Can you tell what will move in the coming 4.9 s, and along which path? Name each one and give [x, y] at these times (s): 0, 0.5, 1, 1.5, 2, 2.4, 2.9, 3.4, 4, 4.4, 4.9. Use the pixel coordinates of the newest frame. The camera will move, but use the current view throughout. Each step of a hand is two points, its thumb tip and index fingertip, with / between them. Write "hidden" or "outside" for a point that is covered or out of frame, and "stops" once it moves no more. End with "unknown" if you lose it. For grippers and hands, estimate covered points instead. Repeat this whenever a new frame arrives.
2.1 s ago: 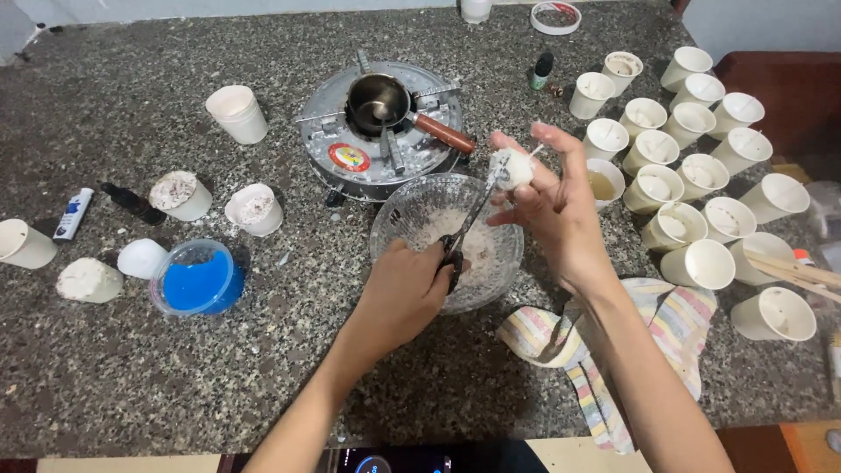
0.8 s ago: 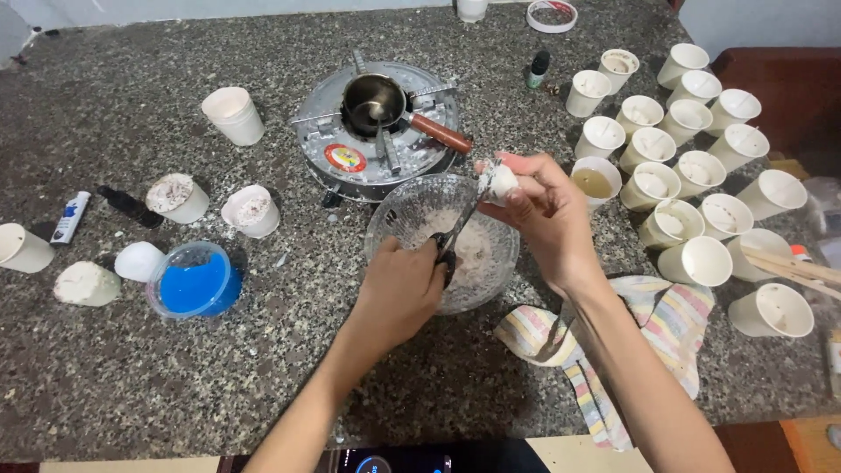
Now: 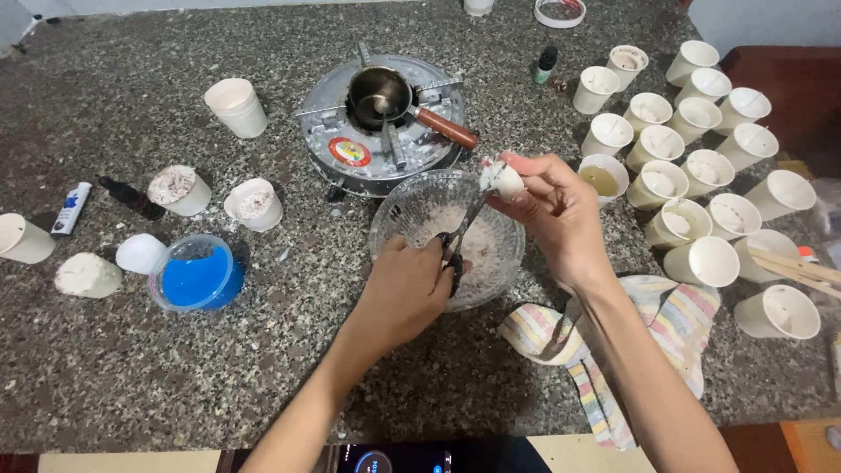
black-handled scissors: [461, 233] [470, 229] [463, 224] [466, 230] [465, 230] [468, 228] [465, 232] [468, 232] [466, 229] [468, 229] [472, 219]
small white wax candle: [503, 180] [509, 174] [497, 176] [506, 175] [511, 170] [501, 176] [499, 179] [512, 172] [499, 181] [516, 167] [500, 177]
left hand: [453, 265]/[442, 254] [460, 265]/[449, 258] [463, 268]/[436, 247] [458, 269]/[440, 259] [455, 262]/[444, 272] [464, 274]/[441, 246] [459, 272]/[442, 260] [458, 265]/[447, 268] [461, 276]/[441, 243] [459, 271]/[441, 256] [467, 264]/[443, 247]
right hand: [513, 186]/[509, 155] [523, 176]/[511, 147] [508, 180]/[502, 151] [509, 185]/[514, 151] [517, 181]/[517, 146] [521, 182]/[516, 153] [504, 189]/[508, 144] [518, 179]/[516, 135] [507, 187]/[503, 146] [520, 174]/[524, 131] [507, 192]/[498, 151]

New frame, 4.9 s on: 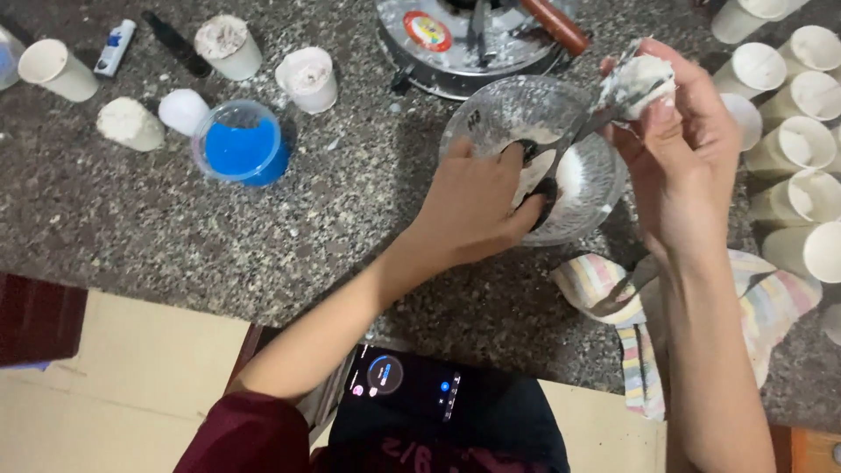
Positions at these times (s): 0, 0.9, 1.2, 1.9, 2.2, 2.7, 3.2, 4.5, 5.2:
black-handled scissors: [562, 145] [545, 153] [547, 146] [550, 156] [548, 147] [545, 156] [545, 153] [552, 151] [553, 153]
small white wax candle: [641, 85] [636, 86] [641, 80] [658, 82] [641, 86] [633, 92] [642, 88] [646, 87] [654, 80]
left hand: [544, 196]/[516, 172] [522, 187]/[508, 168] [530, 197]/[507, 160] [528, 199]/[511, 170] [532, 191]/[516, 185] [528, 201]/[512, 172] [531, 193]/[516, 186] [535, 202]/[522, 175] [532, 194]/[520, 163]
right hand: [653, 104]/[644, 50] [637, 102]/[653, 43] [663, 90]/[657, 38] [666, 94]/[672, 35] [649, 103]/[651, 48] [638, 107]/[649, 46] [649, 100]/[654, 44] [657, 95]/[665, 40] [669, 88]/[676, 36]

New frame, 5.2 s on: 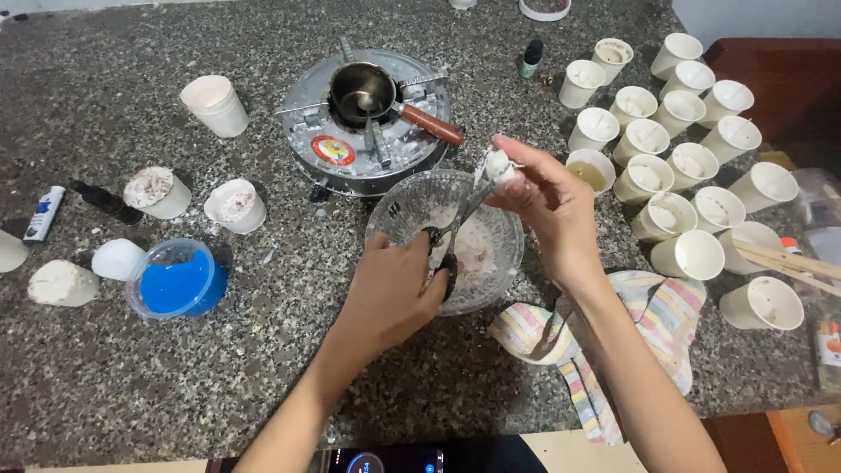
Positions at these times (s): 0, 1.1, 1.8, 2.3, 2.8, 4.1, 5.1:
small white wax candle: [498, 169] [487, 183] [493, 171] [490, 184] [493, 179] [501, 180] [501, 177]
left hand: [444, 266]/[432, 240] [447, 274]/[432, 245] [442, 270]/[422, 234] [439, 266]/[422, 239] [446, 269]/[427, 242] [449, 271]/[430, 257] [444, 272]/[432, 269]
right hand: [507, 175]/[505, 136] [496, 187]/[487, 161] [516, 176]/[492, 141] [503, 178]/[488, 153] [511, 177]/[485, 151] [517, 176]/[499, 150] [506, 187]/[505, 144]

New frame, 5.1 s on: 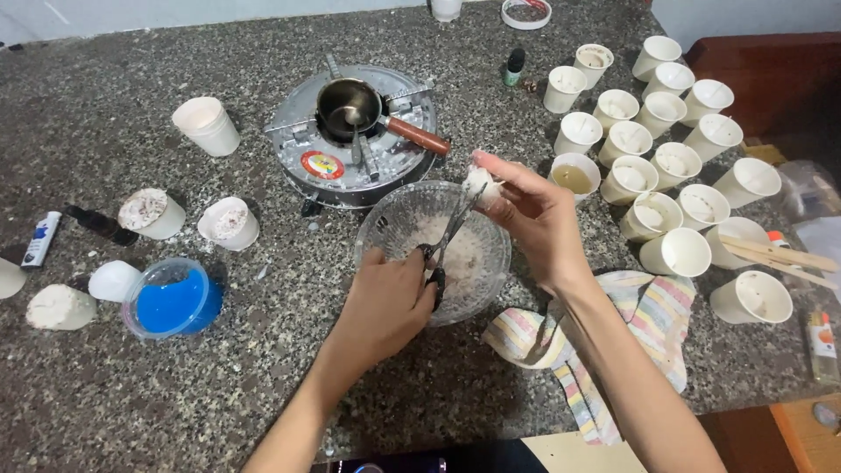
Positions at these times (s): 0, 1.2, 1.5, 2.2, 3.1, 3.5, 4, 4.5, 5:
left hand: [434, 281]/[423, 278] [428, 274]/[417, 253] [436, 280]/[415, 251] [433, 271]/[418, 261] [431, 272]/[421, 268] [440, 283]/[418, 256] [439, 278]/[424, 268] [434, 274]/[423, 277] [439, 284]/[421, 263]
right hand: [487, 195]/[485, 154] [486, 195]/[476, 158] [490, 193]/[475, 157] [486, 197]/[468, 165] [491, 189]/[477, 162] [499, 182]/[479, 160] [495, 190]/[479, 165] stops

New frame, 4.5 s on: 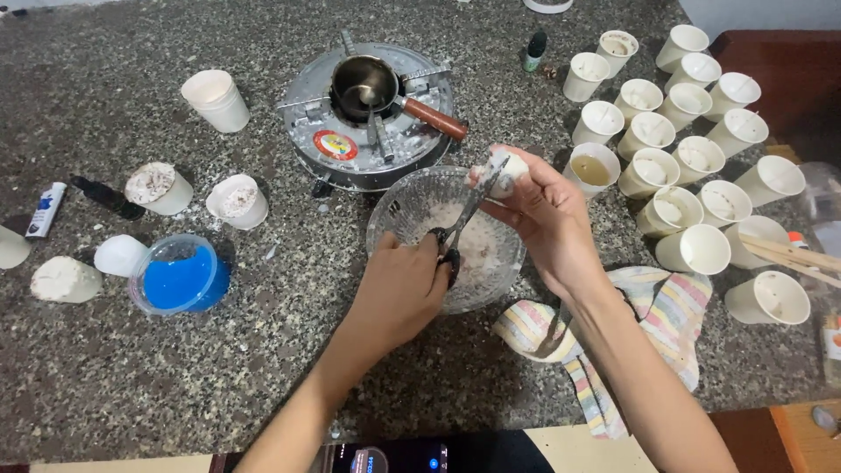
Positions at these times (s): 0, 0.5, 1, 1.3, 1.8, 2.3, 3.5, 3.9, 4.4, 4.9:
black-handled scissors: [459, 227] [461, 228] [461, 225] [459, 224] [459, 227] [462, 226] [339, 287] [381, 235] [437, 184] [446, 200]
small white wax candle: [506, 173] [507, 175] [517, 168] [501, 181] [514, 169] [519, 167] [508, 162] [485, 179] [483, 129] [500, 144]
left hand: [449, 261]/[436, 264] [453, 271]/[434, 249] [451, 260]/[437, 256] [453, 272]/[431, 247] [451, 262]/[435, 259] [456, 264]/[443, 265] [295, 307]/[345, 389] [389, 270]/[422, 301] [429, 238]/[403, 215] [435, 246]/[408, 214]
right hand: [520, 172]/[496, 146] [519, 173]/[502, 150] [529, 166]/[510, 140] [505, 181]/[493, 157] [523, 174]/[510, 147] [531, 165]/[517, 146] [499, 169]/[512, 156] [475, 191]/[490, 181] [508, 98]/[473, 124] [520, 111]/[505, 134]

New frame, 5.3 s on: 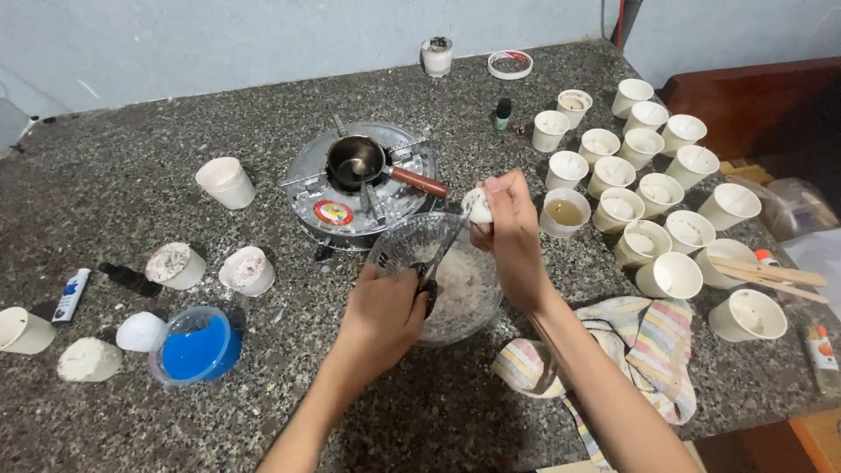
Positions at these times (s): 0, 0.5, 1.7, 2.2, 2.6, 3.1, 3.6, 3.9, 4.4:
small white wax candle: [478, 206] [469, 214] [481, 210] [475, 213] [481, 212] [465, 225] [472, 220] [480, 214] [470, 225]
left hand: [429, 297]/[414, 297] [435, 301]/[417, 285] [440, 301]/[431, 302] [437, 304]/[427, 287] [443, 304]/[435, 299] [436, 299]/[427, 291] stops
right hand: [492, 182]/[484, 194] [482, 188]/[479, 204] [492, 186]/[491, 198] [487, 187]/[479, 199] [491, 186]/[488, 199] [471, 203]/[466, 214] [479, 194]/[477, 209] [487, 187]/[487, 203] [473, 199]/[471, 213]

